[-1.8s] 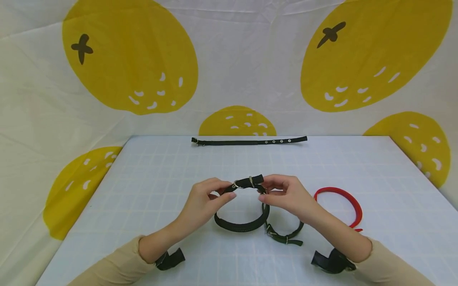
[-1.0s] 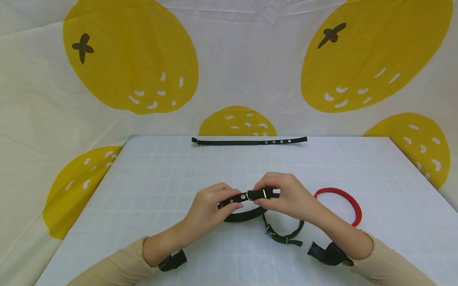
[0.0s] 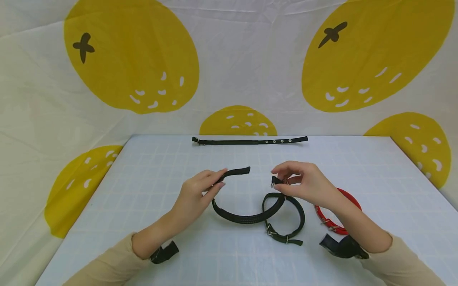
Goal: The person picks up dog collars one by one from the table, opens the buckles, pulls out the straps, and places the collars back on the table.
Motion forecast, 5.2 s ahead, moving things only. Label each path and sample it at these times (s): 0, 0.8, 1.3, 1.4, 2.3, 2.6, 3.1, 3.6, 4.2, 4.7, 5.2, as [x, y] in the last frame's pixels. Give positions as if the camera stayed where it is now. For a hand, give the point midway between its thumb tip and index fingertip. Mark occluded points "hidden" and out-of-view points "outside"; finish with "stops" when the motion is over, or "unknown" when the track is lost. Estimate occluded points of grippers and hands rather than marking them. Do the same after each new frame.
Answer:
black dog collar: [248, 208] [238, 170] [240, 154] [241, 152] [243, 148] stops
left hand: [224, 181] [182, 144] [179, 143] [180, 143] [187, 140] [187, 141] [186, 145] [188, 147] [186, 146] [178, 148] [194, 154]
right hand: [275, 183] [299, 154] [310, 137] [312, 136] [304, 133] [305, 135] [304, 140] [307, 142] [307, 142] [316, 141] [307, 149]

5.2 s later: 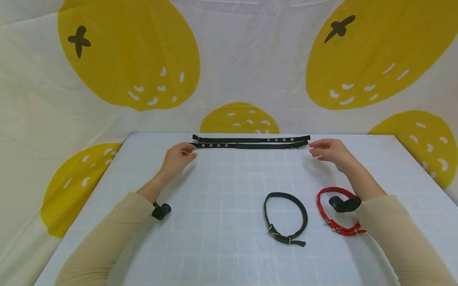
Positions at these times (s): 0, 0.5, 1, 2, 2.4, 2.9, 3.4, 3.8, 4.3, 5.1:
dark green dog collar: [286, 218] [286, 218] [285, 219] [280, 214] [274, 206] [267, 202] [264, 197] [262, 193] [259, 195] [258, 198]
left hand: [194, 152] [248, 192] [275, 233] [275, 234] [268, 222] [263, 207] [259, 200] [257, 194] [254, 195] [249, 195]
right hand: [310, 148] [293, 181] [291, 235] [284, 238] [276, 223] [269, 206] [264, 198] [258, 196] stops

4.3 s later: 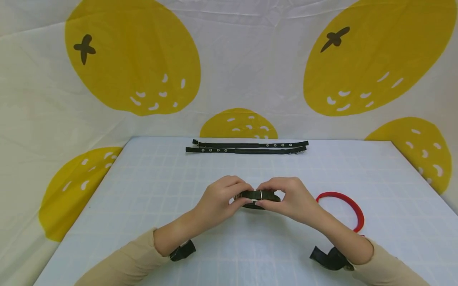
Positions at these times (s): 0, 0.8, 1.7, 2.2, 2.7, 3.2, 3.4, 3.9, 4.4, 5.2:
dark green dog collar: [258, 199] [257, 203] [252, 205] [246, 197] [247, 199] [247, 202] [246, 204] [244, 204] [247, 203] [248, 200]
left hand: [252, 199] [247, 198] [244, 191] [251, 195] [245, 198] [243, 201] [242, 204] [241, 200] [241, 197] [238, 200]
right hand: [257, 200] [258, 199] [259, 197] [260, 187] [268, 182] [276, 181] [279, 181] [272, 185] [260, 199] [264, 196]

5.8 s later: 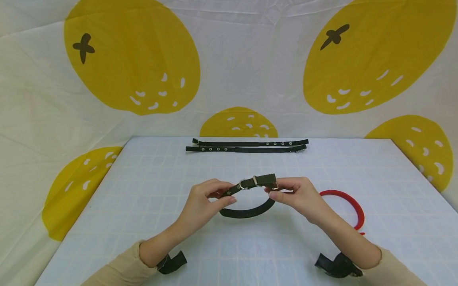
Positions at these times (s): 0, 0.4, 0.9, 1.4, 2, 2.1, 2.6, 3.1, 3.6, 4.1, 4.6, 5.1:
dark green dog collar: [248, 199] [246, 200] [250, 208] [251, 208] [250, 207] [250, 207] [252, 207] [256, 203] [245, 182] [249, 159] [248, 156] [246, 157]
left hand: [235, 197] [235, 197] [241, 202] [253, 202] [251, 203] [251, 204] [247, 203] [229, 190] [187, 152] [182, 145] [188, 145] [190, 147]
right hand: [267, 193] [264, 193] [261, 196] [257, 202] [259, 203] [260, 203] [265, 201] [282, 190] [306, 163] [327, 136] [318, 137] [307, 139]

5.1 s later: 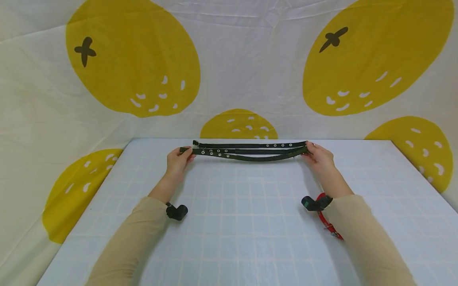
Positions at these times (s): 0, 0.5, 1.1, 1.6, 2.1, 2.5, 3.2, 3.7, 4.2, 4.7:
red dog collar: [329, 222] [329, 222] [329, 222] [329, 222] [329, 222] [329, 222] [329, 222] [329, 222] [329, 222] [334, 211]
left hand: [190, 149] [190, 150] [188, 153] [184, 154] [174, 153] [188, 158] [254, 184] [281, 193] [310, 202] [318, 206]
right hand: [307, 140] [308, 142] [308, 148] [309, 147] [323, 148] [331, 150] [348, 183] [366, 200] [362, 208] [357, 209]

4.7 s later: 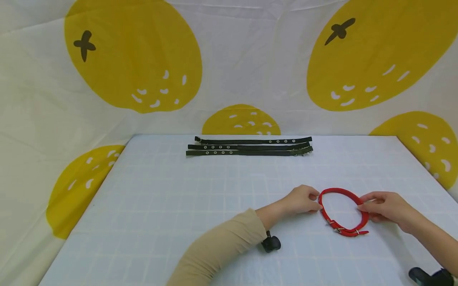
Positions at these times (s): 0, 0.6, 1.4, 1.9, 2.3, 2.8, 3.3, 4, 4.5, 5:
red dog collar: [343, 212] [336, 204] [309, 194] [283, 192] [272, 192] [277, 192] [288, 196] [282, 194] [279, 198] [278, 208]
left hand: [322, 203] [318, 195] [284, 182] [260, 180] [250, 181] [252, 186] [264, 185] [267, 190] [265, 192] [260, 191]
right hand: [361, 206] [352, 199] [316, 181] [297, 175] [278, 206] [279, 202] [277, 192] [270, 190] stops

